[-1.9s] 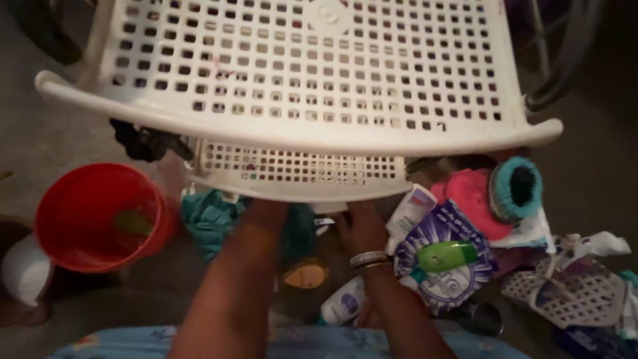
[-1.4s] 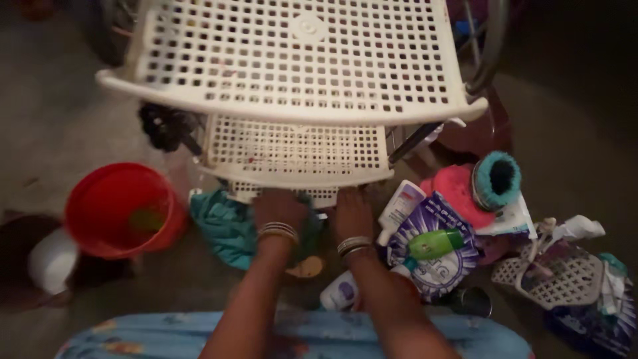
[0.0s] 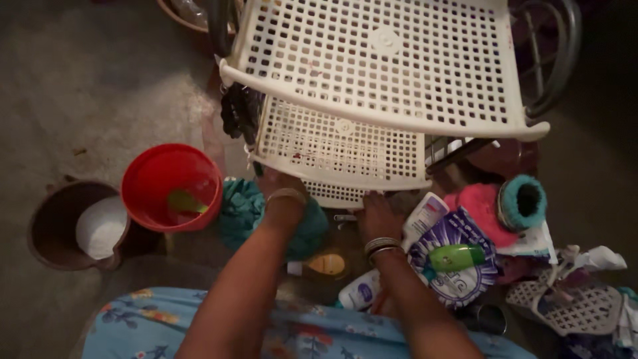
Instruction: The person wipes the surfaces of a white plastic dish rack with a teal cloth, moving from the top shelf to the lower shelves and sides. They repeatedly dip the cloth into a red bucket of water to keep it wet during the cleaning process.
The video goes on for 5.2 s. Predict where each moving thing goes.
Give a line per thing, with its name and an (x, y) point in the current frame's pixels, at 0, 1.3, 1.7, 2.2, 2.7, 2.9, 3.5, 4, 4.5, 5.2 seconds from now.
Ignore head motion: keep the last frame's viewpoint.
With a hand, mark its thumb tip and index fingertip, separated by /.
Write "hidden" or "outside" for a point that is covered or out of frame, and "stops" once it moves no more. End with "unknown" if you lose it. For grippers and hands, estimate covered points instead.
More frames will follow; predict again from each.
teal cloth: (254, 214) (291, 219) (300, 233) (384, 214) (371, 216) (420, 209) (400, 211) (407, 210) (437, 181) (478, 207)
white plastic tiered rack: (364, 100) (369, 96) (358, 90) (360, 88) (358, 91) (358, 87) (357, 87) (359, 93) (370, 64) (339, 72)
left hand: (295, 171)/(288, 159) (265, 183)/(258, 178) (378, 253)/(372, 222) (385, 190)/(384, 168) (381, 189)/(381, 171) (376, 194)/(379, 173) (372, 189)/(379, 175) (397, 202)/(404, 182) (437, 100)/(437, 107) (339, 111)/(353, 80)
right hand: (356, 212)/(366, 197) (363, 211)/(365, 195) (391, 227)/(382, 217) (436, 195)/(447, 189) (408, 197)/(417, 189) (486, 187)/(498, 182) (443, 175)/(445, 164) (452, 170)/(463, 153) (524, 88)/(528, 67) (618, 132)/(622, 114)

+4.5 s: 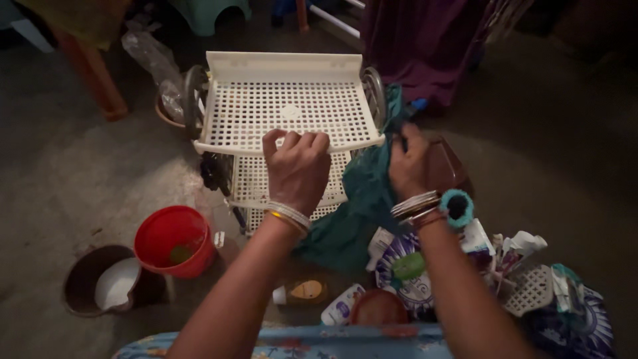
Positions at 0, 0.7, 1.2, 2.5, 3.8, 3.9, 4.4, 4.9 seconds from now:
teal cloth: (361, 204) (375, 210) (356, 203) (343, 200) (312, 241) (323, 197) (343, 223) (340, 217)
white plastic tiered rack: (287, 135) (273, 142) (277, 143) (271, 135) (268, 127) (270, 126) (275, 132) (264, 131)
left hand: (321, 147)/(322, 151) (270, 163)/(274, 144) (273, 170)/(273, 146) (292, 169)/(292, 143) (292, 172)/(299, 144) (294, 174)/(301, 144) (300, 190)/(297, 159) (288, 211)/(284, 190)
right hand: (394, 134)/(393, 122) (428, 149)/(430, 139) (400, 121)/(396, 116) (396, 133)/(394, 135) (346, 190)/(344, 189) (348, 171)/(347, 174) (340, 208)/(335, 210) (320, 195)/(319, 205)

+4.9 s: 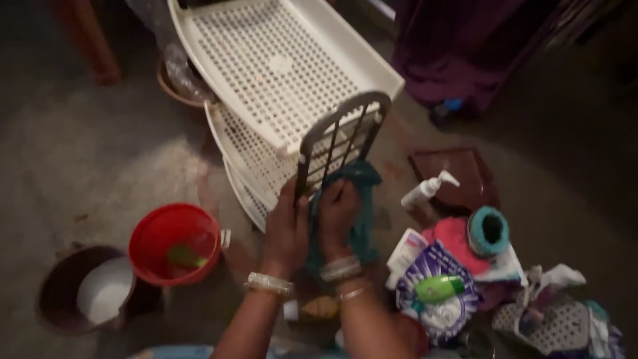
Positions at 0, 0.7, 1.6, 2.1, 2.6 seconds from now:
teal cloth: (359, 214) (368, 221) (352, 239) (331, 249) (333, 231)
white plastic tiered rack: (284, 105) (292, 111) (296, 115) (298, 119) (288, 123)
left hand: (304, 204)/(300, 178) (309, 203)/(309, 190) (309, 211)/(307, 200) (312, 209)/(311, 199) (317, 210)/(314, 200)
right hand: (339, 186)/(336, 197) (352, 195)/(346, 200) (320, 213)/(321, 213) (345, 232)/(345, 233) (346, 196)/(350, 189)

